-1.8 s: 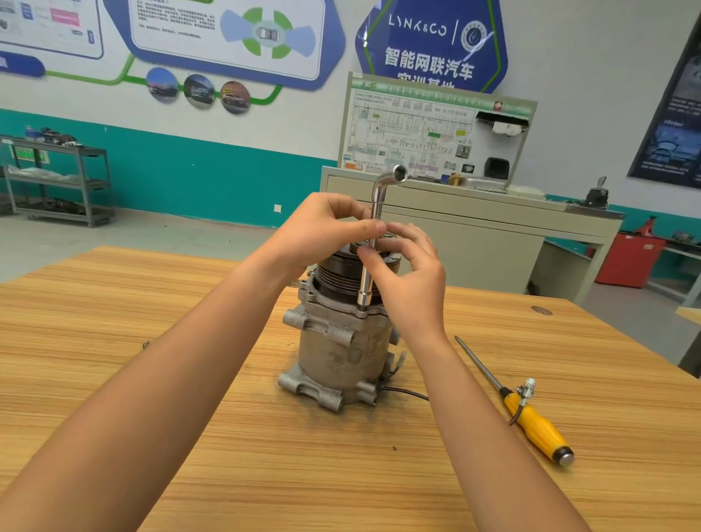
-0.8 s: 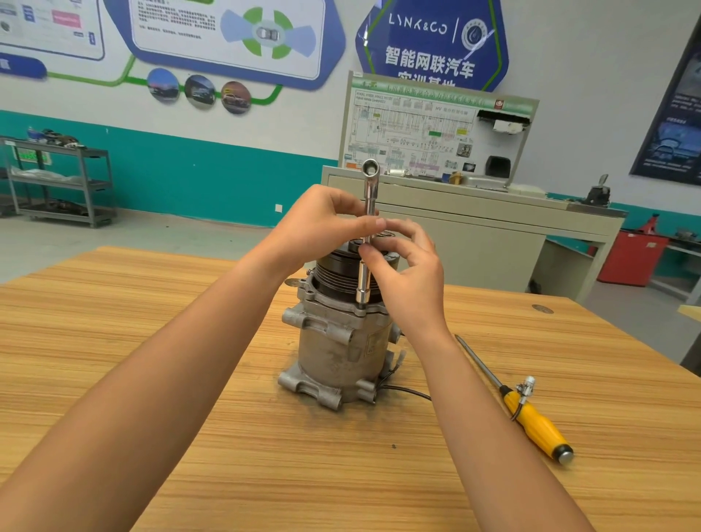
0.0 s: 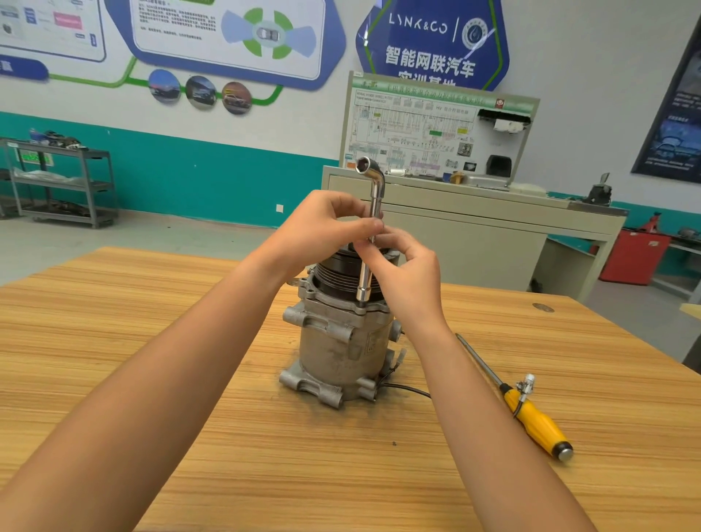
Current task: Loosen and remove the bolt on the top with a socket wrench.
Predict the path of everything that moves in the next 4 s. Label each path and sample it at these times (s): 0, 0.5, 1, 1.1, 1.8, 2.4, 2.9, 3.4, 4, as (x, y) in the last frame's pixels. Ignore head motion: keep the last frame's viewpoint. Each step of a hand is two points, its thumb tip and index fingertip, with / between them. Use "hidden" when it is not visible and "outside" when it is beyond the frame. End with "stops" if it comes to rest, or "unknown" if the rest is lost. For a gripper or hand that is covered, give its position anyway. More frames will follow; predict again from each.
left hand: (381, 221)/(377, 223) (384, 219)/(375, 221) (383, 221)/(377, 224) (381, 222)/(389, 224) (380, 224)/(380, 225) (385, 223)/(373, 226) (390, 221)/(371, 224) (394, 216)/(385, 224) (373, 204)/(374, 188)
right hand: (358, 236)/(358, 241) (358, 239)/(359, 241) (362, 241)/(360, 235) (364, 241)/(359, 229) (354, 240)/(359, 230) (353, 239)/(361, 218) (362, 235)/(369, 239) (354, 239)/(368, 233) (351, 222)/(356, 242)

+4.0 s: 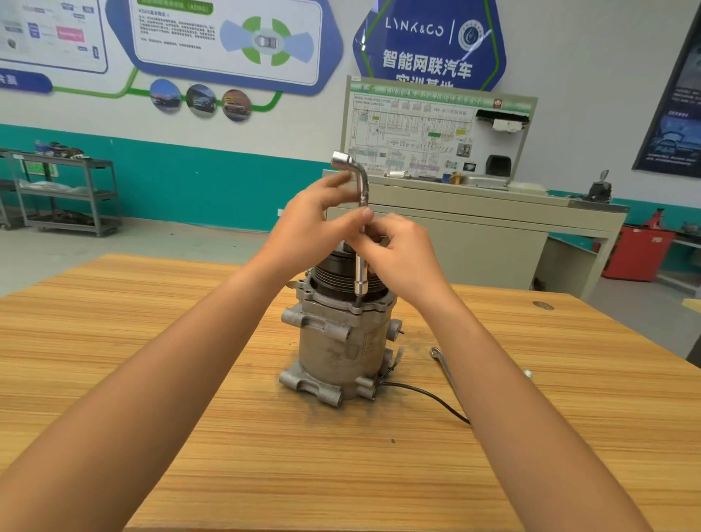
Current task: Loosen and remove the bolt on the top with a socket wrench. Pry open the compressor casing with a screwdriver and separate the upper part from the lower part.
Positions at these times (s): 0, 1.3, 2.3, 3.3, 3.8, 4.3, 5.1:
chrome L-shaped socket wrench: (363, 219) (413, 278) (576, 361) (465, 369) stops
yellow-handled screwdriver: (516, 399) (516, 399) (516, 399) (516, 399) (516, 399) (514, 394) (483, 416)
dark steel bolt: hidden (120, 358) (152, 343) stops
left hand: (366, 205)/(368, 190) (123, 364)/(120, 357) (127, 302)/(127, 293) (277, 371)/(285, 362) (293, 349)/(295, 334) (304, 309)/(314, 310) (311, 330)/(307, 315)
right hand: (345, 224)/(351, 242) (421, 246)/(403, 269) (608, 313)/(606, 289) (475, 368)/(468, 372) (523, 373)/(526, 365) (506, 406)/(530, 415) (503, 440)/(485, 423)

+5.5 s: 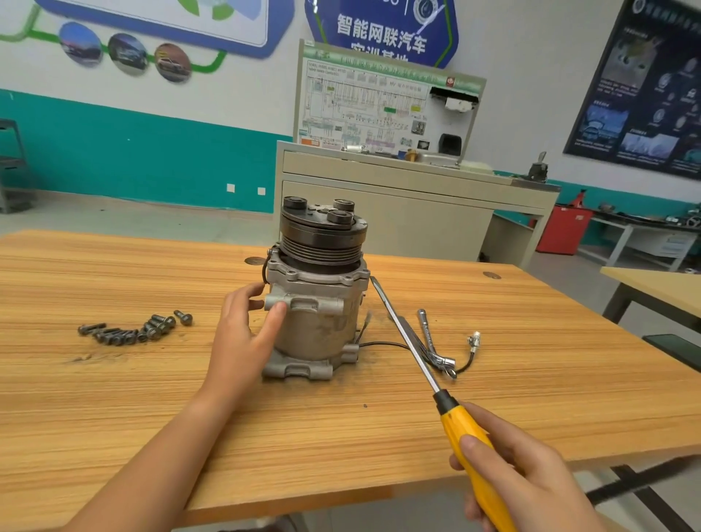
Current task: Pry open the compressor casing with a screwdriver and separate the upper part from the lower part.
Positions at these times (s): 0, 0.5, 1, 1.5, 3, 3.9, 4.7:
yellow-handled screwdriver: (448, 407) (434, 378) (385, 411) (391, 390) (405, 368) (367, 381) hidden
left hand: (280, 303)/(265, 277) (280, 299)/(275, 288) (278, 293)/(277, 289) (279, 293)/(278, 289) (265, 293)/(272, 282) (266, 293)/(279, 285) unknown
right hand: (451, 431)/(451, 407) (425, 378)/(421, 337) (360, 432)/(396, 362) (377, 398)/(397, 342) (420, 371)/(407, 336) (367, 401)/(372, 360) unknown

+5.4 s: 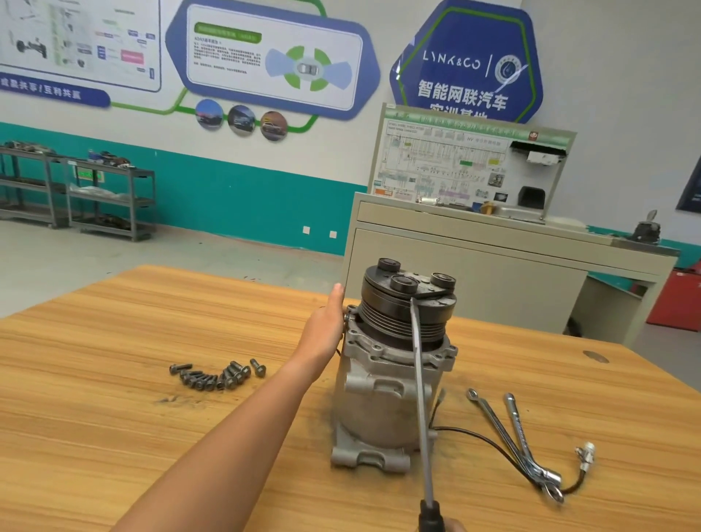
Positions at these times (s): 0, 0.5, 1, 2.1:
grey metal compressor with black pulley: hidden (378, 393) (391, 377) (390, 376)
yellow-handled screwdriver: hidden (456, 434) (490, 399) outside

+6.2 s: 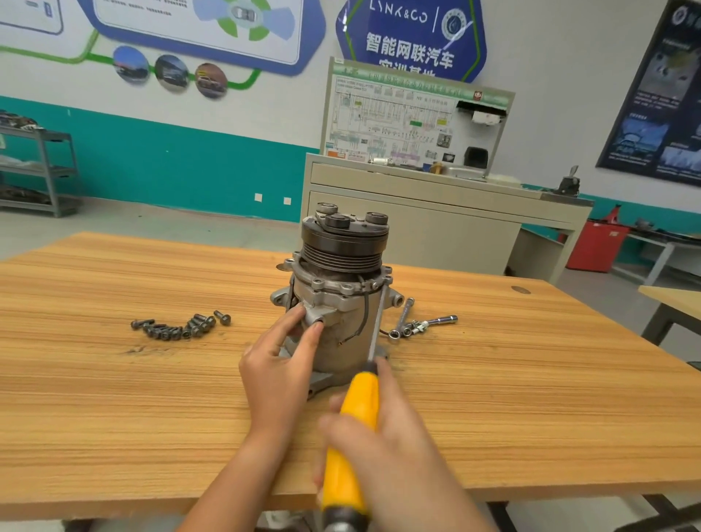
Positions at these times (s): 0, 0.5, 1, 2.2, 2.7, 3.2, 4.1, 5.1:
grey metal compressor with black pulley: (338, 295) (340, 294) (331, 300) (329, 298) (326, 293) (322, 292) (326, 293) (318, 290)
yellow-handled screwdriver: hidden (360, 348) (430, 392) (385, 366) (409, 381) (378, 373) (359, 366) (371, 364)
left hand: (317, 323)/(307, 301) (316, 323)/(301, 296) (268, 290)/(275, 274) (269, 278)/(269, 266) (274, 264)/(283, 261) (263, 294)/(268, 293) (282, 292)/(293, 325) (257, 268)/(279, 281)

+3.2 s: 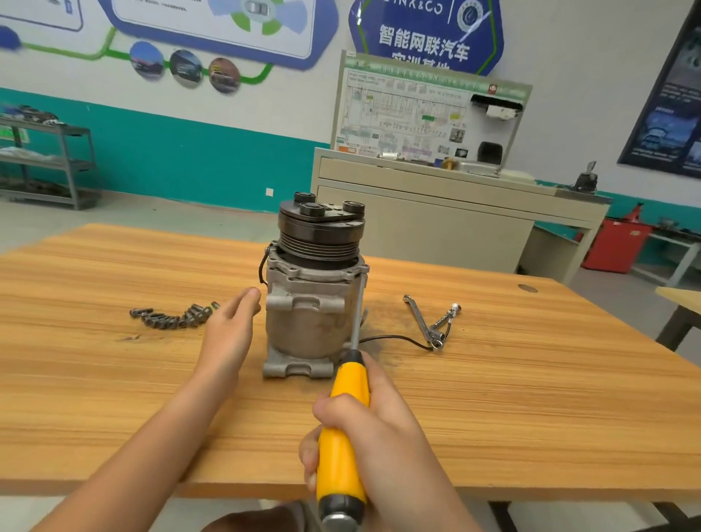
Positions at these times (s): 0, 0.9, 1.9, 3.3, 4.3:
yellow-handled screwdriver: (352, 365) (336, 359) (348, 357) (415, 363) (429, 328)
left hand: (254, 286)/(261, 285) (272, 283)/(282, 317) (251, 260)/(272, 273) stops
right hand: (303, 409)/(332, 345) (276, 403)/(310, 327) (298, 394)/(345, 317) (371, 425)/(385, 360) (437, 343)/(427, 332)

